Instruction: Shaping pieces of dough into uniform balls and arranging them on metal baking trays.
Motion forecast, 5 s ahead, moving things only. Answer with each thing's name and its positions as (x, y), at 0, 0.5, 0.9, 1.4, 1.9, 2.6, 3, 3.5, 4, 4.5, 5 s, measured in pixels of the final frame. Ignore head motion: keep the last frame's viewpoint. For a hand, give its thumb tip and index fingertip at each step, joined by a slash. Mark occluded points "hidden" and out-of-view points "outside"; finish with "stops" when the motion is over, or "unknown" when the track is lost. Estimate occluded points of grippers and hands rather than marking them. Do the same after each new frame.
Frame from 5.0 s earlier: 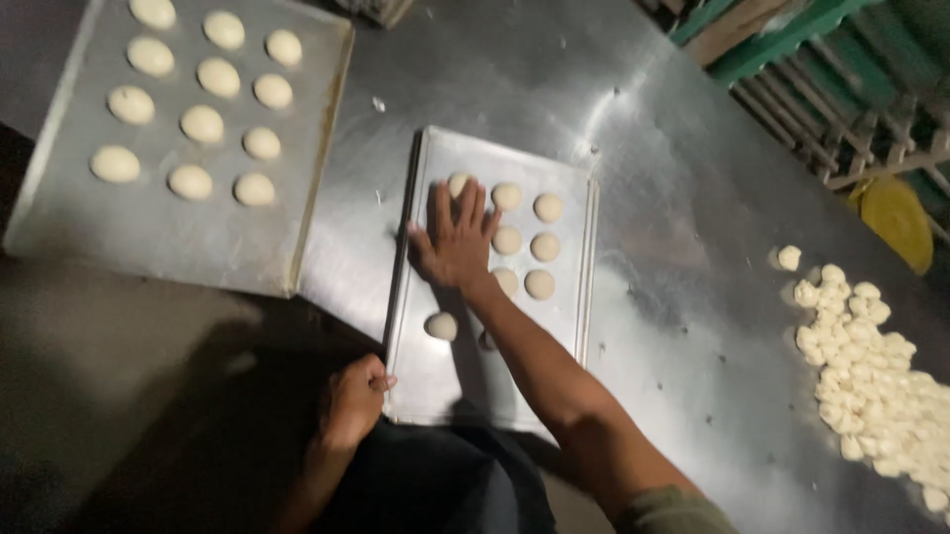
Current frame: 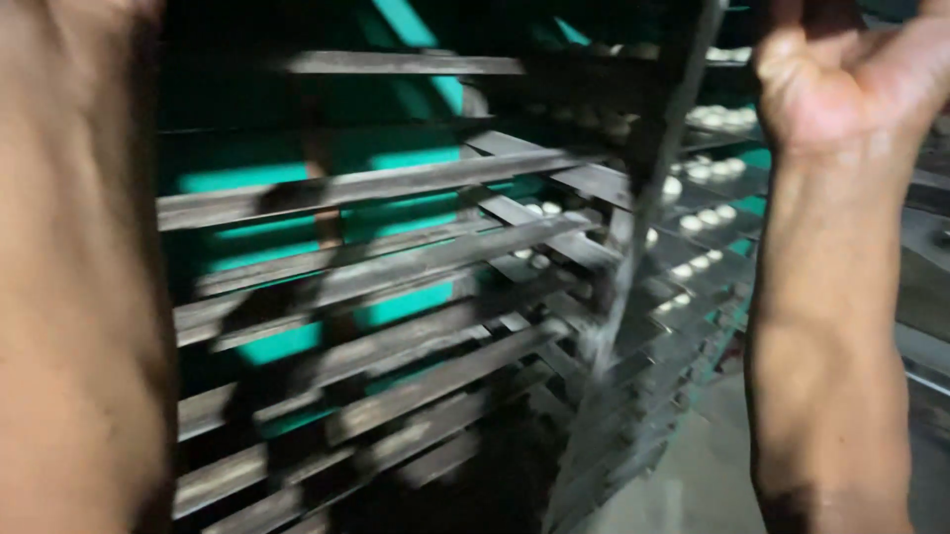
left hand: (163, 278)/(142, 263) (142, 162)/(118, 145) (421, 101)/(398, 83) (626, 320)/(648, 326) (689, 424)/(700, 439) outside outside outside outside outside unknown

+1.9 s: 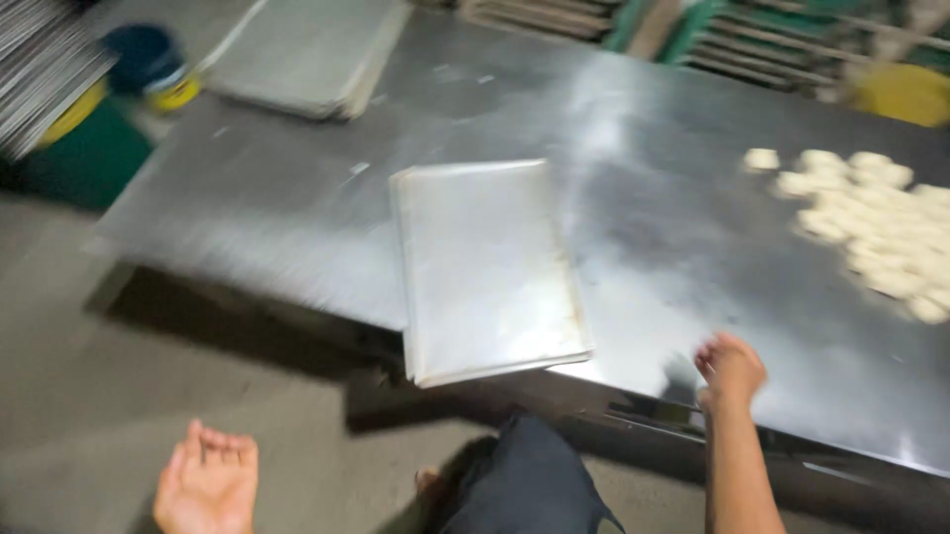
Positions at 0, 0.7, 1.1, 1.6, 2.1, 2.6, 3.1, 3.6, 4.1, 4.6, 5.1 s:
small dough ball: hidden hidden (825, 181) (837, 196) (642, 332) hidden hidden hidden hidden hidden hidden
small dough ball: hidden hidden (835, 192) (851, 205) (773, 389) hidden hidden hidden hidden hidden hidden
left hand: (174, 452)/(195, 432) (625, 378)/(629, 374) (557, 369)/(569, 374) (660, 332)/(658, 333) (639, 338)/(630, 324) (671, 352)/(664, 342) (717, 299)/(705, 296) (650, 358)/(643, 353) (724, 316)/(720, 304) (661, 301)/(659, 296) (619, 393)/(619, 377)
right hand: (721, 341)/(718, 333) (797, 285)/(794, 266) (826, 222)/(824, 190) (838, 214)/(848, 198) (770, 392)/(775, 375) (767, 375)/(765, 358) (789, 301)/(797, 300) (815, 408)/(818, 389) (793, 318)/(796, 310) (876, 338)/(881, 325) (814, 439)/(815, 417)

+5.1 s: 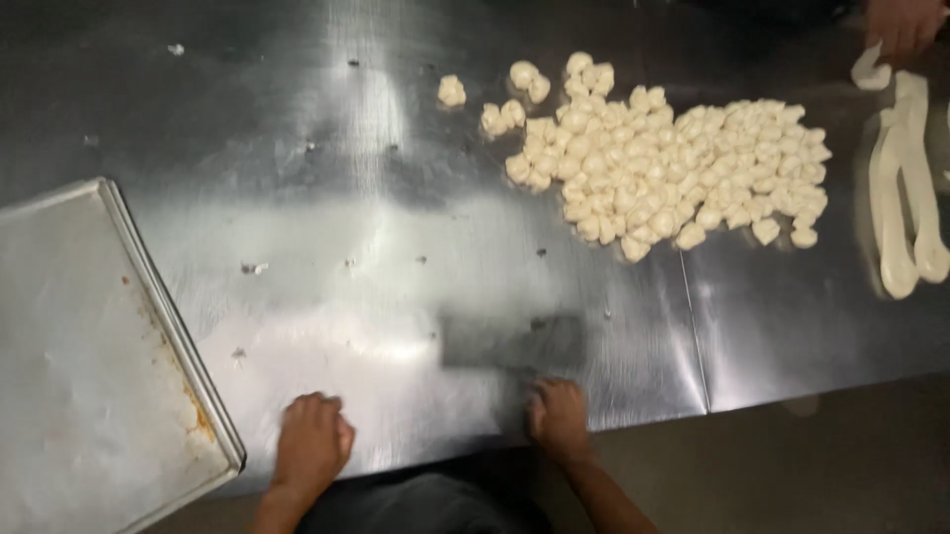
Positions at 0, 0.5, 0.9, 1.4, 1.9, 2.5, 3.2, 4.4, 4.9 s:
small dough ball: hidden hidden hidden hidden hidden hidden (310, 293) (11, 214) outside
small dough ball: hidden (547, 240) (539, 261) (530, 286) hidden hidden (580, 318) (24, 274) outside
left hand: (340, 423)/(338, 402) (398, 255)/(391, 249) (339, 360)/(336, 351) (392, 290)/(387, 278) (357, 300)/(353, 293) (365, 312)/(359, 305) (310, 306)/(311, 281) (10, 240)/outside outside
right hand: (530, 397)/(529, 377) (546, 240)/(553, 238) (569, 360)/(572, 345) (528, 281)/(532, 270) (578, 294)/(582, 288) (572, 321)/(574, 309) (565, 310)/(572, 301) outside outside

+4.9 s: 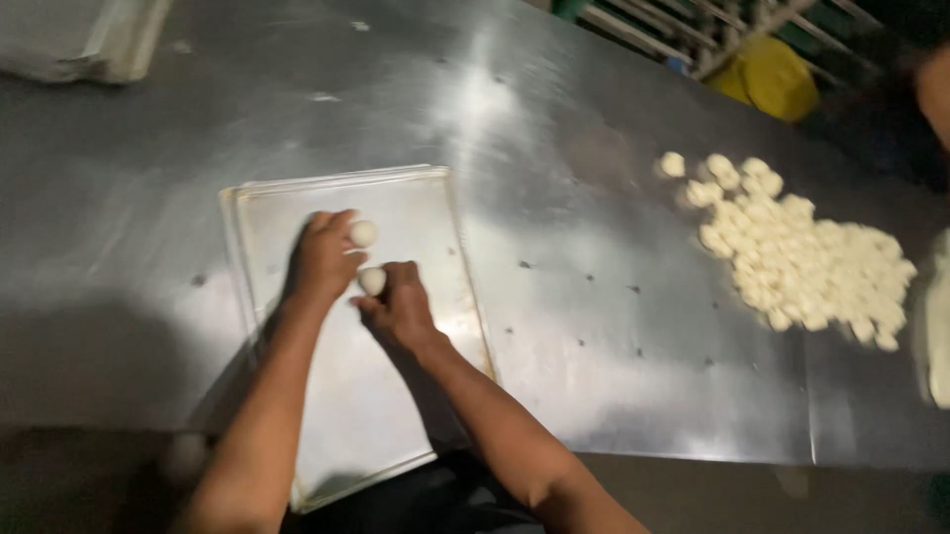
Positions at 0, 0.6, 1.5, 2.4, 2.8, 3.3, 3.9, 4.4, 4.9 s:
small dough ball: (362, 233) (384, 283) stops
small dough ball: (373, 279) (399, 327) stops
small dough ball: hidden (718, 216) (562, 423) (558, 416) (557, 414) hidden hidden hidden hidden
small dough ball: hidden (736, 215) (740, 469) (769, 525) outside (819, 436) hidden hidden hidden
left hand: (365, 258)/(355, 216) (406, 398)/(405, 381) (573, 418)/(566, 410) (657, 478)/(642, 503) (601, 437)/(579, 423) (641, 381)/(619, 373) (607, 425)/(598, 420) (616, 419)/(614, 407) (594, 370)/(590, 365)
right hand: (356, 301)/(378, 282) (677, 319)/(672, 308) (684, 468)/(694, 455) (670, 527)/(659, 522) (730, 522)/(751, 523) (785, 421)/(801, 419) (804, 488)/(809, 479) (744, 443)/(748, 434) (794, 387)/(803, 385)

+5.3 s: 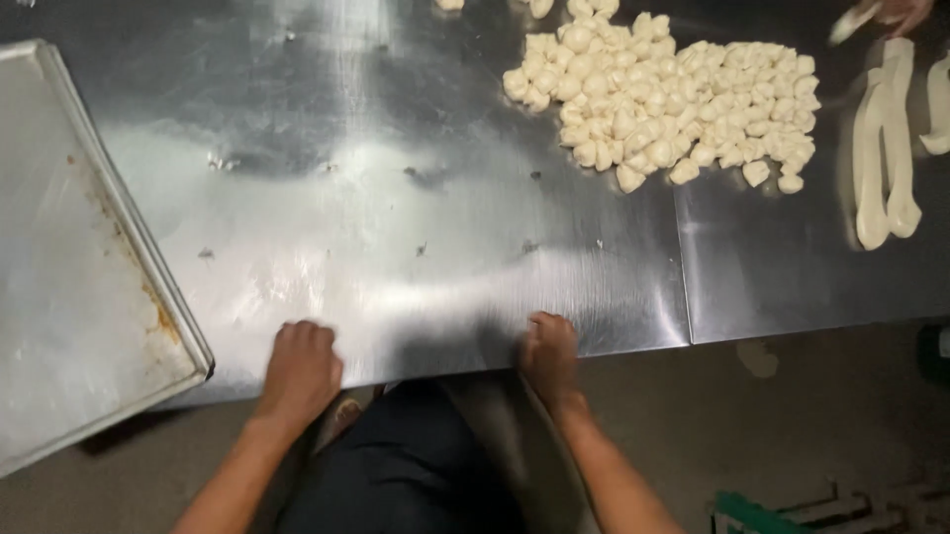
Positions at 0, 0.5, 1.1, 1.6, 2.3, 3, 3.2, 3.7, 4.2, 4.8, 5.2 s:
small dough ball: hidden hidden hidden (538, 351) (526, 312) (516, 278) (529, 277) (559, 276) (279, 343) outside outside
left hand: (330, 346)/(327, 330) (340, 250)/(336, 246) (309, 307)/(304, 302) (300, 347)/(295, 337) (303, 361)/(301, 341) (344, 279)/(342, 268) (307, 322)/(304, 312) (349, 307)/(345, 283) outside outside outside
right hand: (529, 322)/(528, 313) (547, 232)/(551, 230) (560, 262)/(565, 257) (538, 327)/(540, 315) (501, 332)/(502, 321) (510, 274)/(515, 267) (537, 309)/(540, 301) (547, 269)/(557, 262) (279, 351)/(286, 323) outside outside

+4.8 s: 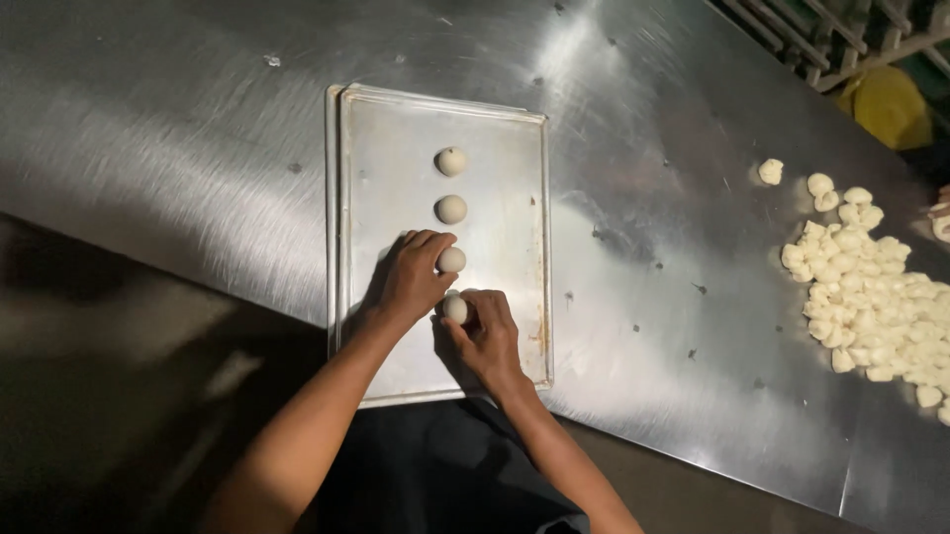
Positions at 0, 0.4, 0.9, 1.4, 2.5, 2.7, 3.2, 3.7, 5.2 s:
small dough ball: (451, 260) (456, 262) (458, 284) stops
small dough ball: (456, 309) (460, 317) (458, 340) stops
small dough ball: hidden hidden (929, 368) (880, 346) (820, 438) (808, 458) (822, 486) (836, 513) hidden
left hand: (452, 273)/(453, 239) (458, 278)/(455, 243) (423, 293)/(404, 259) (623, 358)/(623, 336) (625, 370)/(605, 355) (645, 379)/(636, 369) (645, 349)/(637, 342) (606, 398)/(601, 384) (615, 401)/(619, 387)
right hand: (447, 319)/(462, 293) (450, 326)/(466, 304) (572, 348)/(575, 327) (813, 345)/(843, 334) (743, 410)/(753, 410) (715, 425)/(716, 423) (803, 430)/(810, 425) (768, 475)/(777, 464) (760, 458)/(765, 452)

